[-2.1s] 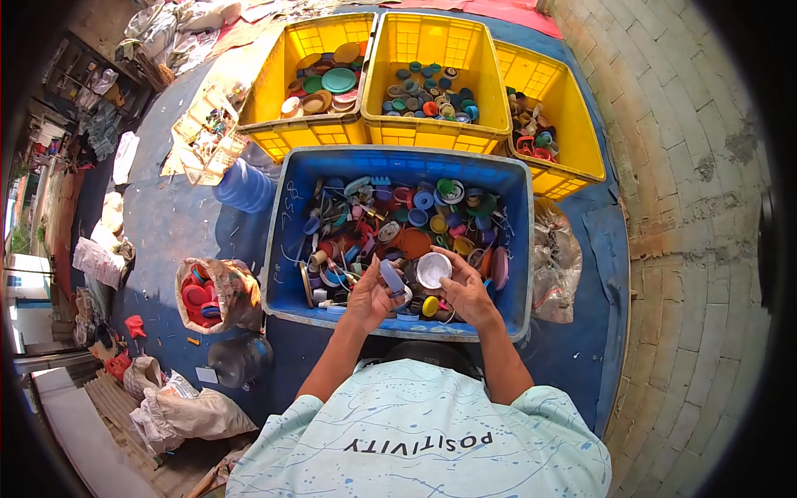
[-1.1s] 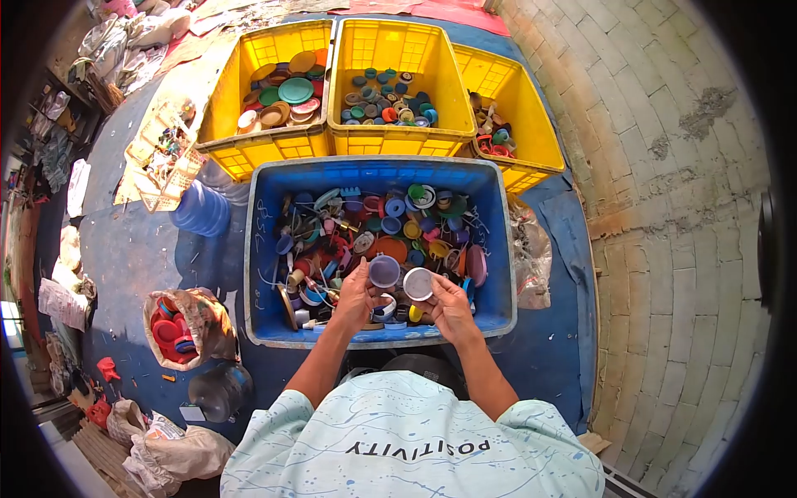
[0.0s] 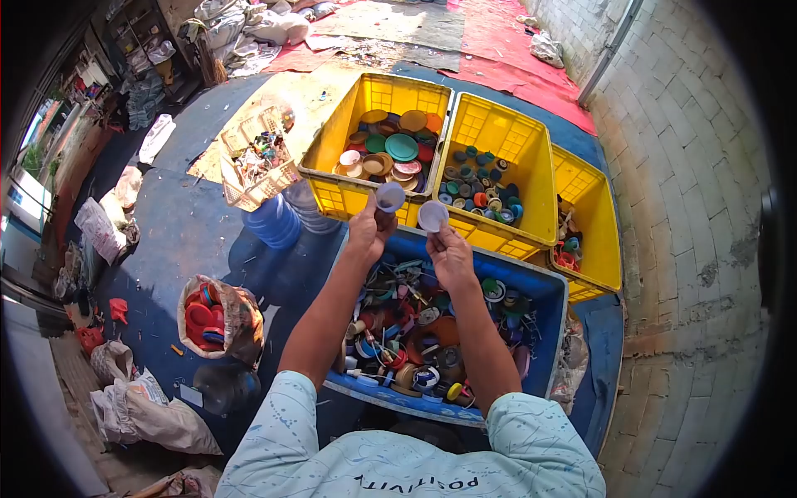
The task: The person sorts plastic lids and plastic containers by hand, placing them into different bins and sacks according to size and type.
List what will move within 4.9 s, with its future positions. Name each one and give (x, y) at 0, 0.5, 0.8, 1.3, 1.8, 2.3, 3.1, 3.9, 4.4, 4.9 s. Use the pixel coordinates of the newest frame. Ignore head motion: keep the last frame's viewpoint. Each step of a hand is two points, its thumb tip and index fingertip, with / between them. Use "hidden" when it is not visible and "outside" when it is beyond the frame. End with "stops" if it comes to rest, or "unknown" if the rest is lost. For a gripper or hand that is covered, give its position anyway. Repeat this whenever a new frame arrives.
translucent purple cap: (390, 197) (455, 152) (484, 187) hidden hidden hidden hidden hidden hidden hidden
white round cap: (432, 217) (496, 171) (514, 203) hidden hidden hidden hidden hidden hidden hidden
gold pump dispenser with tube: hidden hidden hidden hidden (421, 297) (434, 310) (457, 333) (447, 344) (450, 354) (464, 353)
black pump dispenser with white stem: hidden hidden hidden hidden hidden hidden (391, 303) (397, 314) (416, 357) (427, 382)
left hand: (370, 195)/(382, 203) (436, 142)/(446, 153) (462, 168)/(463, 185) (380, 315)/(385, 318) (361, 334)/(366, 335) (364, 341)/(370, 342) (391, 301)/(387, 299) (403, 317)/(397, 319) (420, 360)/(420, 358) (430, 384)/(430, 380)
right hand: (446, 222)/(440, 224) (509, 178)/(502, 180) (531, 211)/(527, 213) (493, 335)/(493, 333) (430, 305)/(433, 302) (411, 292)/(413, 288) (461, 351)/(451, 339) (443, 347)/(448, 344) (448, 362)/(447, 348) (463, 358)/(459, 348)

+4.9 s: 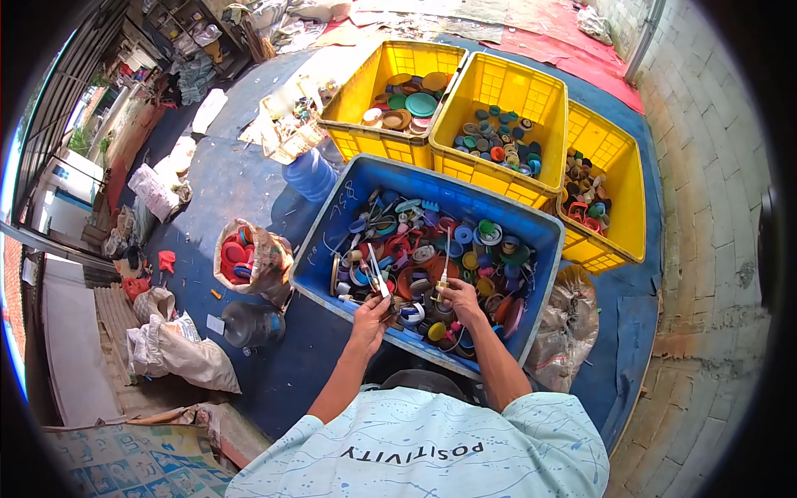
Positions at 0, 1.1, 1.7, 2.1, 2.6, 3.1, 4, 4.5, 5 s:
gold pump dispenser with tube: (442, 285) (210, 289) (234, 204) (250, 161) (254, 118) (277, 123) hidden hidden hidden
black pump dispenser with white stem: (386, 296) (195, 307) (224, 212) (239, 163) (245, 122) (271, 129) hidden hidden hidden
left hand: (388, 299)/(390, 296) (191, 309)/(196, 302) (220, 212)/(227, 208) (235, 161)/(243, 160) (242, 120)/(248, 119) (270, 126)/(273, 127) (264, 140)/(268, 143) (283, 166)/(287, 173) (298, 237)/(305, 244)
right hand: (439, 289)/(440, 281) (210, 285)/(210, 282) (234, 199)/(237, 199) (251, 157)/(253, 158) (254, 114)/(255, 116) (276, 120)/(278, 123) (270, 132)/(276, 134) (270, 195)/(278, 195) (275, 323)/(285, 318)

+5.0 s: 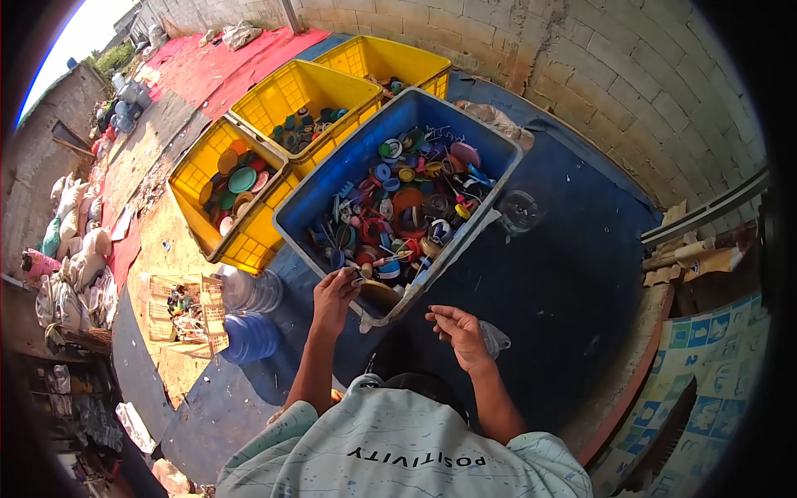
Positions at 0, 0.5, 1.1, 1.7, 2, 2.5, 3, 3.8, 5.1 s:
red plastic ring handle: hidden (363, 224) (370, 230) (361, 261) (373, 275) (381, 285) (382, 246) (463, 168) (383, 94)
orange-red plastic ring handle: hidden (374, 163) (374, 163) (374, 163) (368, 209) (375, 217) (411, 180) (535, 140) (422, 83)
left hand: (341, 271)/(351, 270) (363, 234)/(361, 238) (365, 232)/(366, 239) (356, 244)/(352, 242) (367, 258)/(368, 258) (369, 264)/(375, 265) (381, 216)/(378, 220) (517, 112)/(511, 118) (419, 38)/(410, 44)
right hand: (439, 317)/(432, 310) (495, 232)/(488, 227) (458, 178)/(452, 177) (399, 188)/(397, 193) (375, 213)/(382, 211) (376, 212)/(378, 211) (426, 172)/(428, 175) (566, 123)/(562, 124) (457, 44)/(455, 47)

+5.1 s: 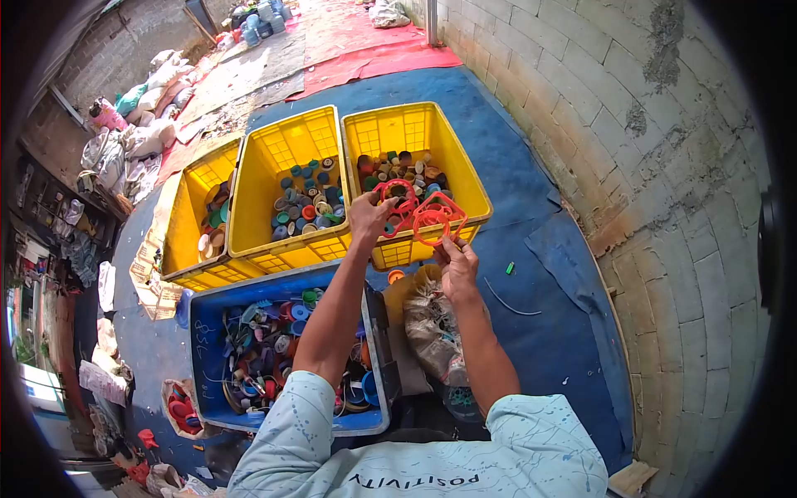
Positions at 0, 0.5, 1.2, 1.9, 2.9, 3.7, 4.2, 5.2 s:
yellow round cap: (338, 345) (338, 345) (338, 345) (348, 344) (365, 356) (349, 311) (305, 218) (305, 218)
yellow round cap: (324, 403) (324, 403) (324, 403) (324, 403) (337, 397) (308, 309) (288, 228) (288, 228)
left hand: (394, 200)/(382, 199) (284, 290)/(288, 293) (254, 377)/(260, 375) (264, 388)/(268, 386) (321, 399)/(320, 390) (258, 325)/(263, 321) (225, 238)/(235, 239) (260, 380)/(267, 379)
right hand: (446, 238)/(450, 234) (438, 327)/(441, 323) (314, 355)/(318, 346) (329, 352)/(336, 346) (331, 370)/(328, 364) (299, 326)/(299, 323) (285, 230)/(294, 230) (316, 327)/(332, 316)

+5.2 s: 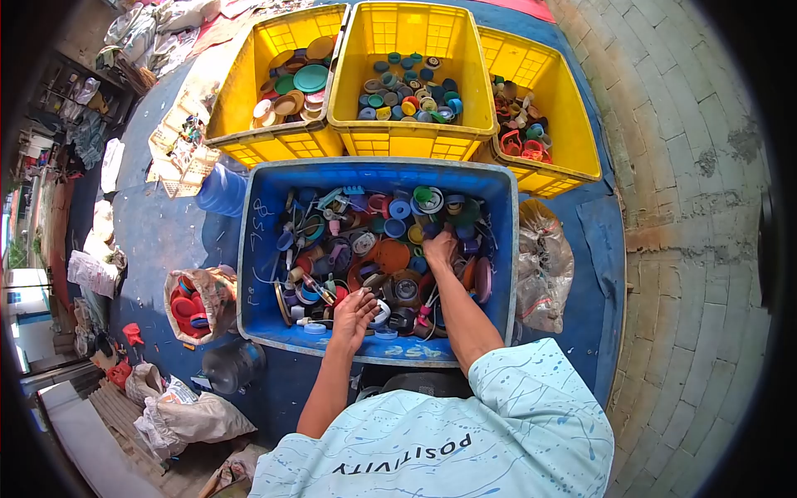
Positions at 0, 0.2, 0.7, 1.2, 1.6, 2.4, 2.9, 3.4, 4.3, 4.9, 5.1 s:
blue plastic cap: (432, 230) (432, 232) (438, 239) (481, 296) (483, 292) (577, 164) hidden hidden hidden hidden hidden
green plastic cap: (423, 195) (423, 195) (423, 195) (423, 194) (418, 203) (552, 124) hidden hidden hidden hidden hidden
left hand: (360, 291)/(367, 290) (356, 292)/(363, 291) (389, 247)/(388, 245) (427, 194)/(416, 185) (417, 203)/(408, 197) (549, 119)/(547, 122) (458, 139)/(459, 142) (364, 277)/(372, 278) (424, 297)/(418, 286) (441, 294)/(431, 285) (436, 285)/(428, 283)
right hand: (426, 233)/(446, 224) (424, 232)/(444, 222) (432, 241)/(440, 235) (483, 295)/(481, 290) (493, 289)/(487, 284) (588, 168)/(577, 165) (569, 195)/(567, 192) (441, 289)/(443, 289) (468, 286)/(475, 283) (467, 305)/(477, 298) (471, 307)/(479, 298)

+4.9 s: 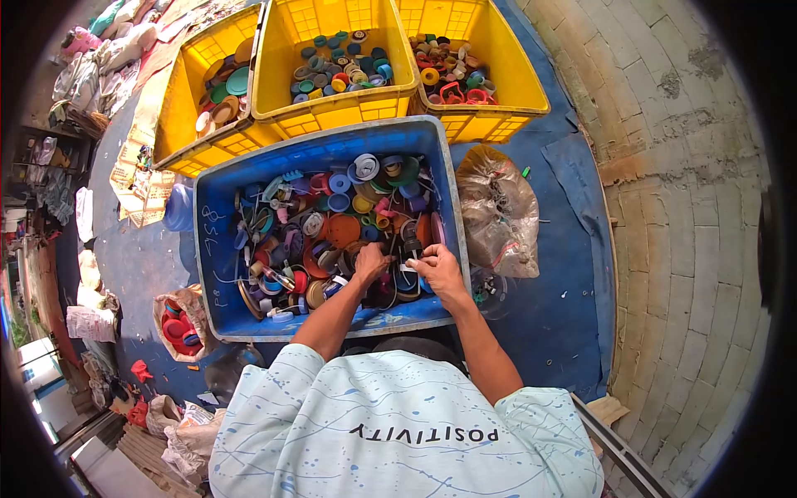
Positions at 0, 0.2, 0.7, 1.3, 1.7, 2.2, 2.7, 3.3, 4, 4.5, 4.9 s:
pink pump dispenser with tube: (385, 274) (385, 277) (353, 295) (296, 355) (253, 422) (211, 421) (150, 320) (124, 219) (112, 202) hidden hidden
black pump dispenser with curved tube: (417, 258) (419, 257) (396, 267) (315, 333) (236, 403) (189, 395) (133, 297) (123, 210) (124, 173) hidden hidden
left hand: (395, 257)/(385, 251) (387, 250)/(380, 249) (326, 264)/(340, 261) (280, 349)/(282, 342) (239, 422)/(242, 419) (199, 424)/(201, 420) (135, 319)/(139, 316) (115, 214)/(118, 215) (108, 183)/(109, 185) (127, 190)/(127, 192) (147, 222)/(149, 224)
right hand: (412, 262)/(423, 253) (414, 263)/(424, 252) (399, 280)/(393, 256) (302, 317)/(302, 325) (229, 399)/(232, 398) (182, 391)/(184, 389) (130, 289)/(133, 292) (122, 203)/(124, 206) (123, 174)/(127, 175) (129, 197)/(137, 197) (145, 270)/(153, 263)

